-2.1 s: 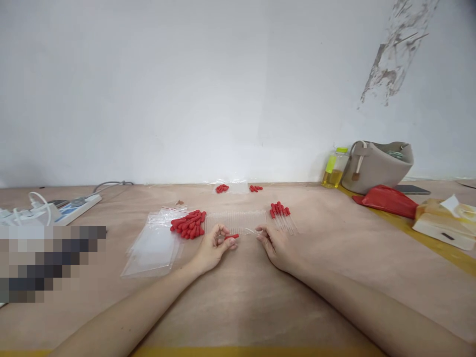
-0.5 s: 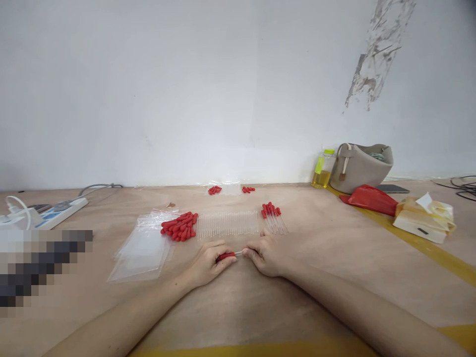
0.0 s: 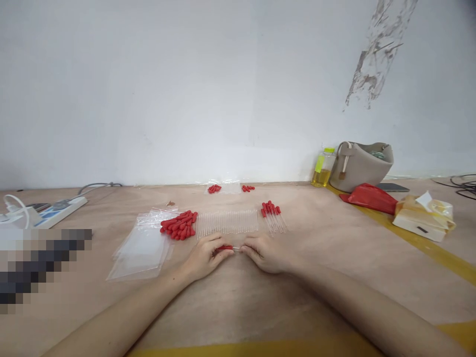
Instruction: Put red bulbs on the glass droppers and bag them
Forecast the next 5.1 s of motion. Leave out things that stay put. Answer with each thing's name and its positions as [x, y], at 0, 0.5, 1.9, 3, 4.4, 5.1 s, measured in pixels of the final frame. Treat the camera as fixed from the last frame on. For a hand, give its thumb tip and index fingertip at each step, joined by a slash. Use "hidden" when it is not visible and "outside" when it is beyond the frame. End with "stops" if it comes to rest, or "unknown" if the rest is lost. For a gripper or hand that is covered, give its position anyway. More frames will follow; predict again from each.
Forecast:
red rubber bulb: [225, 248] [268, 206] hidden hidden hidden hidden
clear glass dropper tube: [242, 249] [272, 219] hidden hidden hidden hidden
red rubber bulb: hidden hidden hidden [199, 208] [229, 251] [226, 256]
clear glass dropper tube: hidden hidden [254, 221] [246, 234] [246, 248] [243, 254]
left hand: [232, 251]/[234, 249] [225, 247]/[227, 244] [225, 248]/[227, 247] [204, 203]/[199, 203] [235, 253]/[237, 258] [237, 259]/[236, 265]
right hand: [244, 249]/[245, 257] [265, 212]/[269, 222] [256, 215]/[257, 217] [255, 240]/[247, 238] [251, 246]/[245, 249] [245, 252]/[246, 262]

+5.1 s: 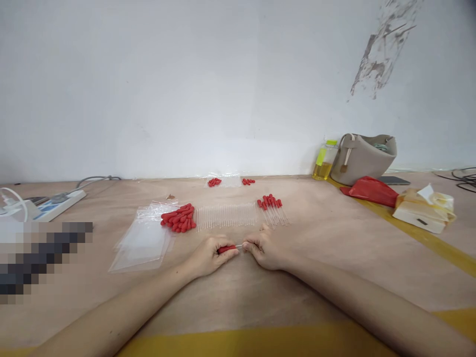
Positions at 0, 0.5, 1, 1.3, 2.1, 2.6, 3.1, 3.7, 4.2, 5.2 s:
red rubber bulb: [227, 248] [235, 235] [266, 200] [265, 201] hidden hidden hidden hidden hidden hidden
clear glass dropper tube: [243, 246] [251, 235] [271, 213] [269, 214] hidden hidden hidden hidden hidden hidden
red rubber bulb: hidden hidden hidden hidden hidden hidden [187, 205] [190, 189] [223, 233] [231, 245]
clear glass dropper tube: hidden hidden hidden hidden [254, 214] [257, 212] [249, 230] [249, 229] [251, 226] [248, 242]
left hand: [238, 251]/[237, 256] [230, 246]/[229, 227] [226, 244]/[214, 251] [226, 243]/[214, 252] [227, 243]/[214, 252] [224, 238]/[222, 242] [190, 202]/[191, 203] [194, 190]/[192, 189] [231, 236]/[225, 233] [236, 248]/[239, 250]
right hand: [245, 244]/[247, 254] [255, 233]/[255, 238] [262, 204]/[268, 208] [261, 207]/[266, 210] [256, 213]/[256, 210] [258, 209]/[258, 211] [257, 231]/[252, 233] [258, 231]/[252, 233] [257, 230]/[252, 230] [251, 241]/[249, 246]

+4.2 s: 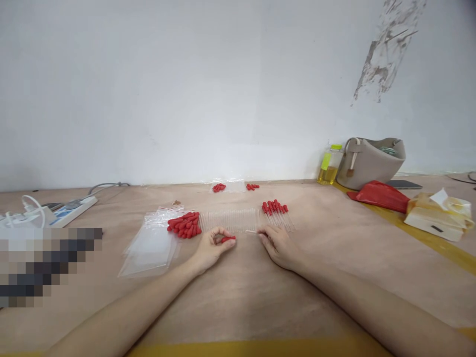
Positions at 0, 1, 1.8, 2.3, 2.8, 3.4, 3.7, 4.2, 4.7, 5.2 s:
red rubber bulb: [228, 239] [236, 252] [236, 252] [260, 206] stops
clear glass dropper tube: [256, 232] [253, 248] [252, 251] [264, 220] [262, 221] hidden hidden hidden hidden hidden
red rubber bulb: hidden hidden hidden hidden hidden hidden hidden hidden [170, 219] [179, 209]
clear glass dropper tube: hidden hidden hidden hidden hidden [256, 221] [258, 215] [255, 232] stops
left hand: [236, 242]/[230, 239] [241, 254]/[244, 256] [242, 255]/[245, 251] [232, 250]/[227, 255] [233, 251]/[227, 253] [232, 251]/[227, 254] [233, 251]/[228, 253] [236, 252]/[228, 258] [174, 229]/[172, 220] [182, 214]/[179, 212]
right hand: [262, 236]/[257, 237] [257, 247]/[254, 252] [254, 254]/[257, 259] [263, 213]/[266, 217] [261, 211]/[264, 214] [258, 216]/[260, 218] [260, 214]/[261, 216] [264, 236]/[258, 237] [263, 238]/[261, 241] [263, 239]/[261, 241]

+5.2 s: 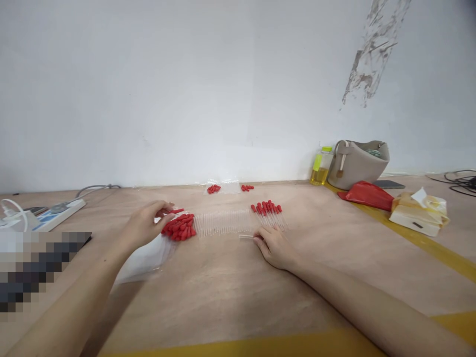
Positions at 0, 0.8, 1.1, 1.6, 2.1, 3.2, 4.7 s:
red rubber bulb: [173, 211] [224, 242] [226, 240] [229, 249] [227, 251] [228, 251] [254, 208]
clear glass dropper tube: [249, 236] [247, 237] [245, 241] [246, 245] [245, 247] [245, 253] hidden
left hand: [176, 216]/[174, 214] [229, 244]/[230, 246] [230, 243]/[232, 246] [235, 251]/[237, 257] [236, 253]/[237, 260] [235, 252]/[238, 248] [231, 252]/[222, 259]
right hand: [258, 239]/[256, 241] [255, 241]/[249, 241] [253, 243]/[247, 243] [251, 246]/[244, 247] [252, 246]/[247, 250] [248, 255]/[251, 260] [252, 218]/[254, 218]

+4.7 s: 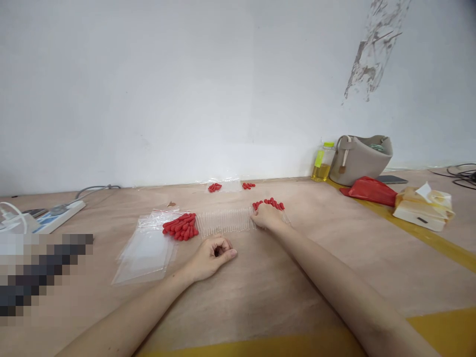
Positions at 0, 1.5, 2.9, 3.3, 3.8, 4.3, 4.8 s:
red rubber bulb: hidden [164, 227] [233, 240] [232, 247] [235, 255] [234, 260] [238, 241]
clear glass dropper tube: [251, 219] [264, 227] [252, 238] [250, 247] [252, 250] [250, 257] [255, 248]
left hand: [235, 252]/[226, 258] [168, 222]/[161, 227] [235, 244]/[236, 247] [239, 249]/[241, 254] [243, 258]/[240, 267] [243, 261]/[241, 271] [236, 252]/[238, 236]
right hand: [254, 216]/[256, 216] [269, 231]/[266, 231] [260, 243]/[255, 243] [256, 248]/[251, 249] [258, 249]/[250, 251] [254, 256]/[256, 264] [257, 248]/[255, 253]

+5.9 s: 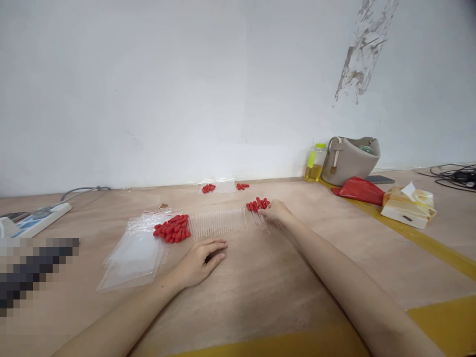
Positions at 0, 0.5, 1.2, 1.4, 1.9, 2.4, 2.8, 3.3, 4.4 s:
red rubber bulb: hidden hidden hidden [159, 230] [167, 223] [226, 248] [227, 244] [227, 244] [228, 261]
clear glass dropper tube: hidden [245, 219] [253, 219] [255, 225] [255, 228] [256, 231] [247, 240] [244, 244] [244, 257]
left hand: [223, 255]/[231, 247] [224, 254]/[231, 247] [178, 224]/[180, 222] [168, 232]/[170, 230] [168, 222]/[167, 221] [226, 254]/[226, 253] [228, 247]/[233, 240] [230, 247]/[232, 251] [236, 263]/[237, 267]
right hand: [260, 211]/[267, 214] [247, 219]/[249, 215] [260, 226]/[253, 218] [261, 231]/[255, 230] [261, 233]/[255, 232] [262, 233]/[259, 235] [255, 243]/[252, 244] [252, 247]/[249, 250] [248, 256]/[252, 265]

